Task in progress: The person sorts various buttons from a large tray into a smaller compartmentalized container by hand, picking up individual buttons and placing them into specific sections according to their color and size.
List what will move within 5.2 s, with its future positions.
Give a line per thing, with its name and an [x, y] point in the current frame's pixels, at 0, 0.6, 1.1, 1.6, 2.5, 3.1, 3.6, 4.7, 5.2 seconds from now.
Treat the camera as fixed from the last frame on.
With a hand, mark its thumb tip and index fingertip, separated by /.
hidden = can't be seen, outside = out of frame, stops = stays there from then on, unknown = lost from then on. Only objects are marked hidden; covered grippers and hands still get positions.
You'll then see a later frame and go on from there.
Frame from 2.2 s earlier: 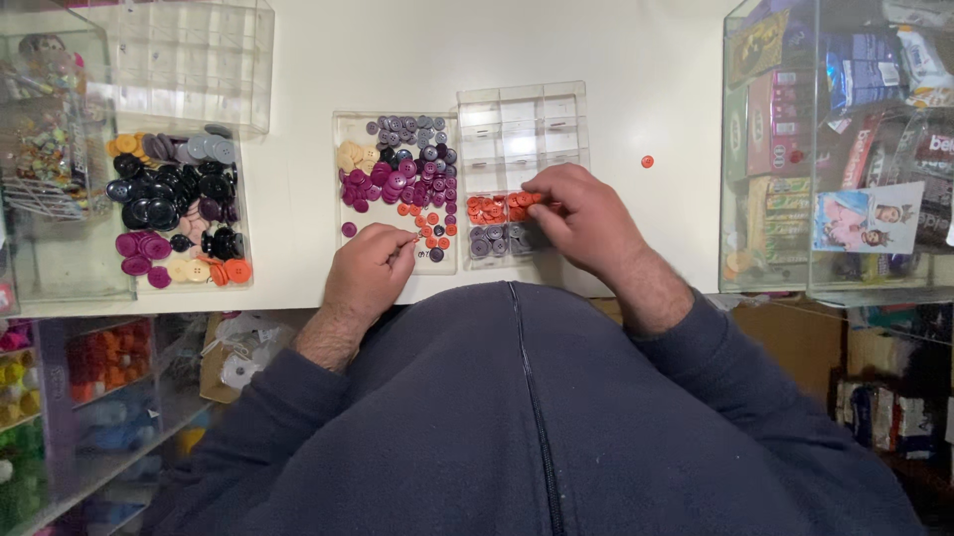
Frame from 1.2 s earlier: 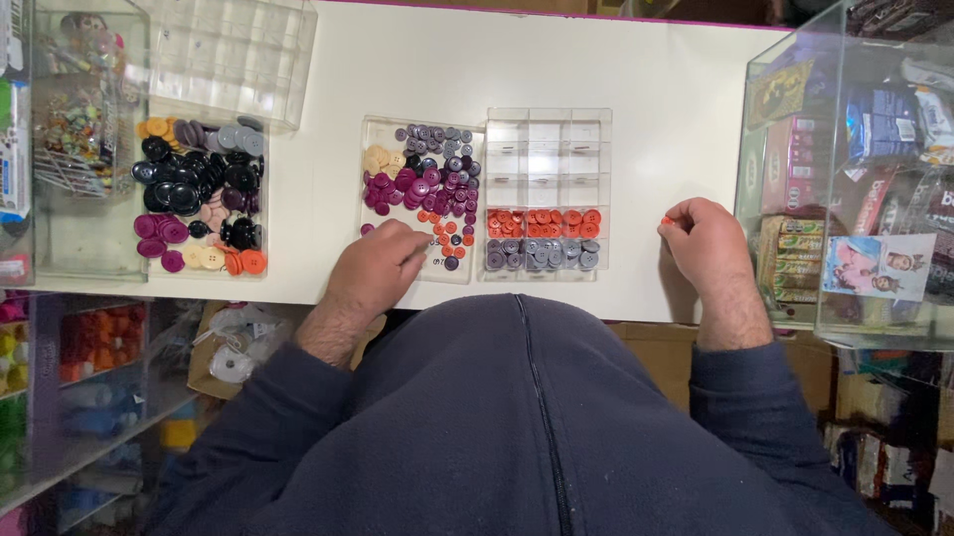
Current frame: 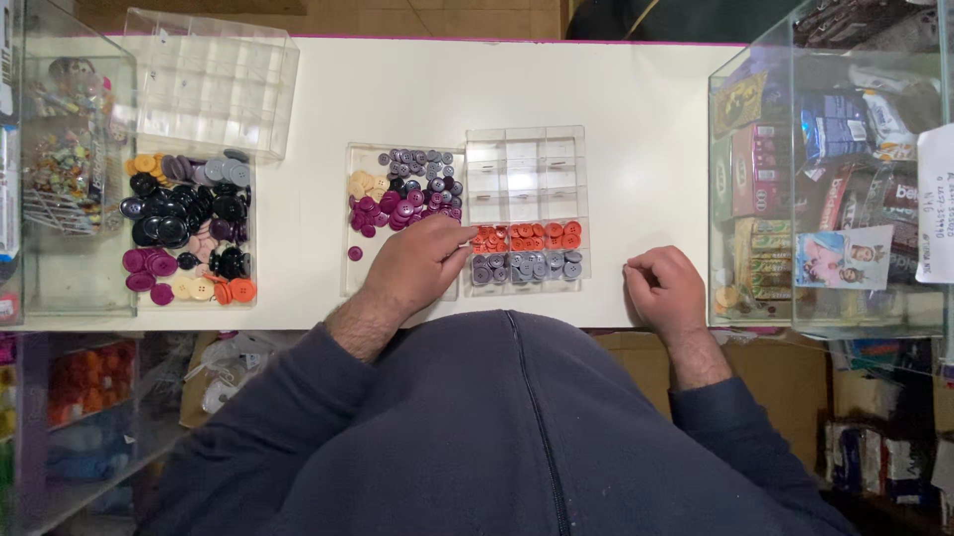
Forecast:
left hand: [467, 249]/[475, 236] [423, 268]/[431, 252] [414, 271]/[413, 265] [408, 275]/[409, 270] [399, 269]/[399, 276] [387, 274]/[393, 280] [392, 280]/[397, 277] [413, 279]/[414, 273] [445, 251]/[449, 246]
right hand: [627, 268]/[630, 263] [625, 266]/[626, 264] [629, 260]/[632, 257] [458, 284]/[456, 281] [429, 264]/[434, 266] [637, 256]/[634, 249] stops

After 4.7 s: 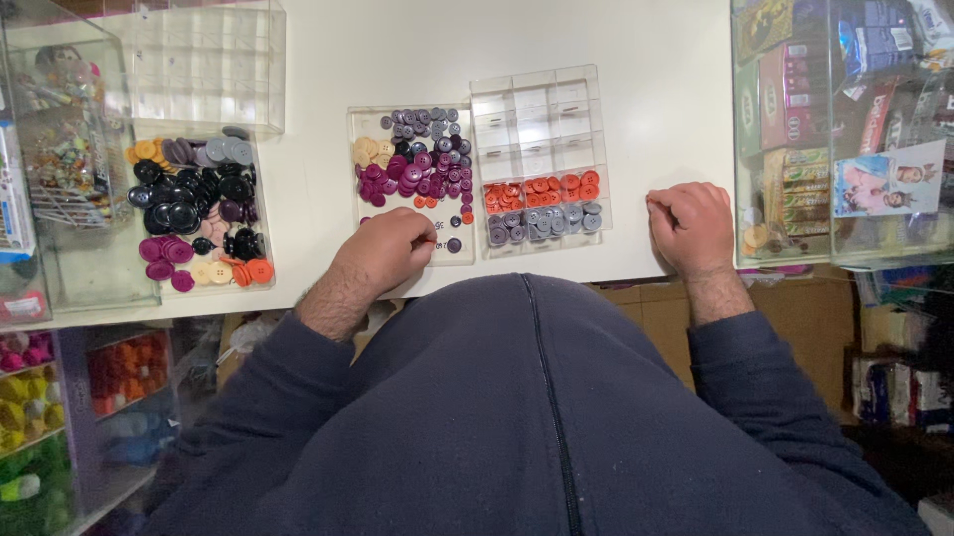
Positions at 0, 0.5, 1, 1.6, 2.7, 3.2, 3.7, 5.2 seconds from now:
left hand: [431, 246]/[431, 240] [461, 214]/[465, 209] [388, 257]/[391, 251] [482, 212]/[487, 201] [456, 206]/[461, 202] [473, 228]/[472, 218] [470, 220]/[462, 218] [434, 229]/[430, 225]
right hand: [652, 202]/[649, 197] [658, 199]/[656, 193] [545, 195]/[535, 179] [683, 212]/[689, 203] [677, 206]/[675, 199] [667, 209]/[661, 206] [664, 210]/[659, 206] [659, 213]/[653, 211]

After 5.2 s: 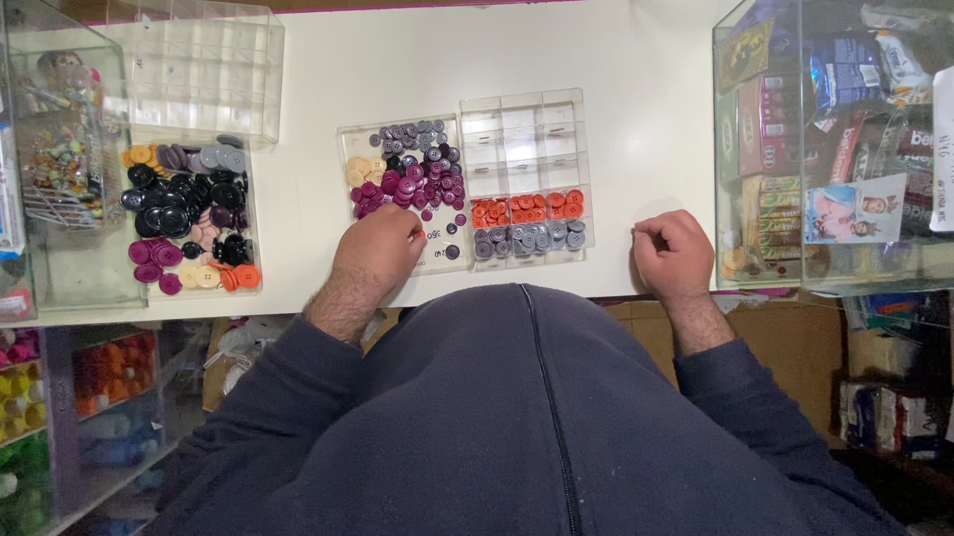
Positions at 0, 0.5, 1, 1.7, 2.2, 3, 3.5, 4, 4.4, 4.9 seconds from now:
left hand: [422, 238]/[418, 234] [480, 220]/[480, 213] [400, 232]/[401, 215] [358, 258]/[357, 218] [364, 253]/[364, 221] [415, 277]/[371, 249] [409, 272]/[366, 265] [392, 256]/[365, 253] [404, 217]/[415, 183] [401, 194]/[399, 192]
right hand: [643, 231]/[637, 228] [640, 231]/[638, 229] [638, 233]/[634, 229] [604, 248]/[604, 219] [602, 248]/[604, 218] [594, 245]/[604, 202] [594, 252]/[590, 217] [595, 253]/[596, 218] [599, 249]/[604, 216] [590, 253]/[602, 217]

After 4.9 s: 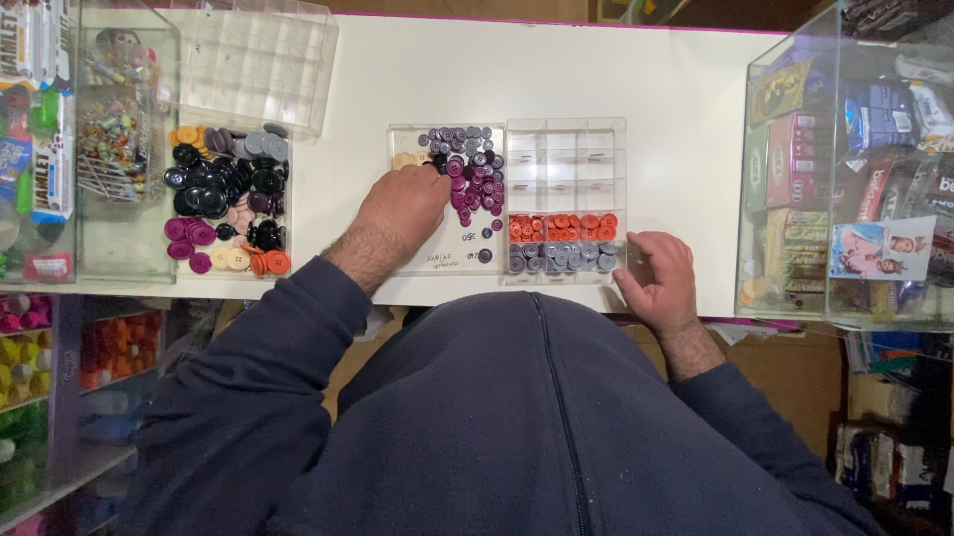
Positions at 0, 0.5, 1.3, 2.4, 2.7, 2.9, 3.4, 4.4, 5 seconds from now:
left hand: [436, 198]/[434, 196] [434, 194]/[431, 194] [546, 258]/[556, 251] [415, 266]/[414, 242] [414, 278]/[413, 271] [406, 271]/[405, 271] [404, 271]/[404, 269] [449, 220]/[453, 203] [451, 221]/[455, 214]
right hand: [613, 271]/[627, 237] [616, 270]/[630, 236] [538, 274]/[536, 233] [662, 239]/[658, 220] [660, 227]/[658, 208] [667, 227]/[667, 202] [674, 229]/[680, 210] [668, 230]/[673, 223] [667, 232]/[672, 225]

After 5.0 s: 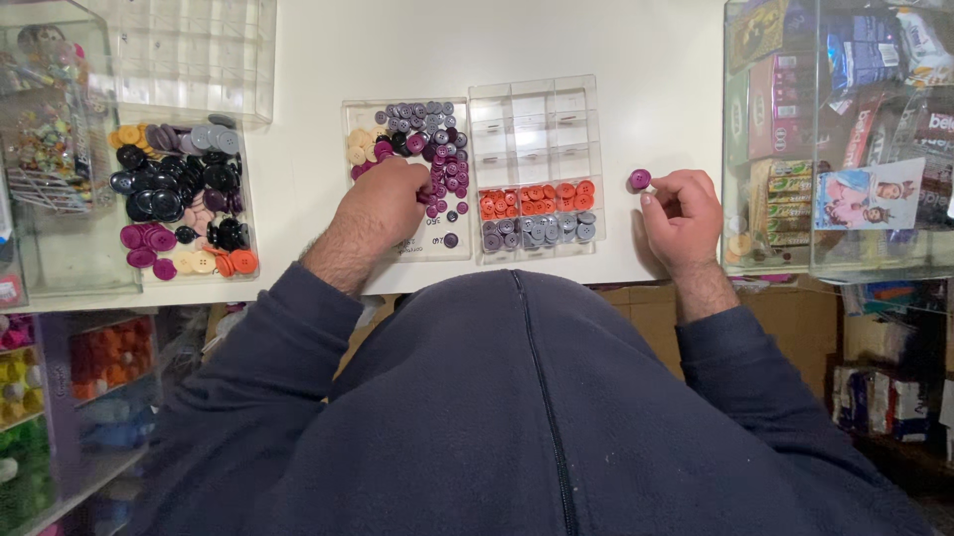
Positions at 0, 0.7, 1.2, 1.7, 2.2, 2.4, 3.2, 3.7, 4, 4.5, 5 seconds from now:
purple button: [639, 179] [638, 186] [637, 184] [558, 166] [546, 164] [541, 163] [541, 163] [541, 163] [541, 163] [541, 163] hidden
purple button: hidden [400, 229] [390, 233] [454, 204] [526, 171] [525, 170] [525, 170] [525, 170] hidden hidden hidden
purple button: hidden hidden [397, 221] [397, 221] [399, 220] [399, 219] [402, 217] [436, 206] [524, 173] [525, 174] hidden
purple button: hidden hidden hidden hidden [634, 185] [634, 186] [633, 182] [633, 188] [637, 186] [647, 190] [538, 164]
left hand: [420, 203]/[424, 195] [400, 237]/[401, 228] [394, 240]/[394, 221] [391, 239]/[392, 231] [519, 183]/[527, 175] [480, 200]/[482, 178] [393, 241]/[393, 226] [426, 221]/[431, 212] [519, 186]/[529, 171] [381, 222]/[381, 200] [407, 227]/[404, 228]
right hand: [647, 194]/[652, 187] [635, 194]/[641, 181] [645, 190]/[646, 180] [570, 174]/[568, 156] [630, 192]/[635, 174] [635, 194]/[640, 178] [618, 186]/[634, 182] [641, 184]/[645, 177] [632, 197]/[643, 171] [643, 200]/[654, 174] [564, 171]/[569, 161]

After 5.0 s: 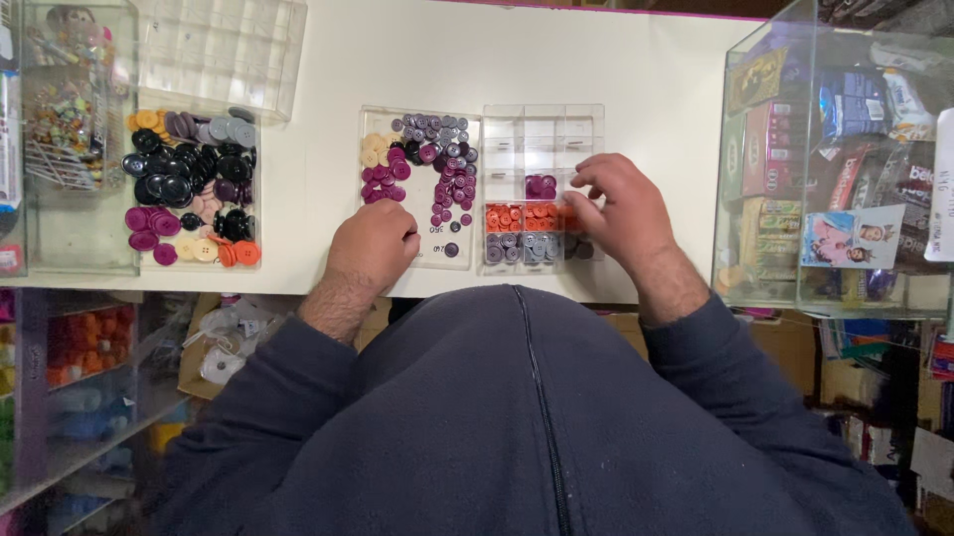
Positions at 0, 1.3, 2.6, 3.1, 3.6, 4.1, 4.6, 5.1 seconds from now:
purple button: hidden hidden [600, 201] [550, 193] stops
purple button: hidden hidden [418, 193] [418, 193] [418, 193] [414, 201] [510, 269] [568, 249]
left hand: [414, 235]/[411, 235] [388, 250]/[386, 242] [425, 226]/[425, 222] [500, 203]/[501, 197] [389, 197]/[392, 178] [419, 208]/[411, 200] [506, 278]/[511, 265] [401, 175]/[395, 164]
right hand: [571, 193]/[577, 185] [574, 192]/[578, 162] [607, 201]/[608, 191] [645, 217]/[647, 212] [636, 230]/[637, 226] [631, 231]/[633, 229] [518, 283]/[511, 256] [571, 254]/[573, 243]

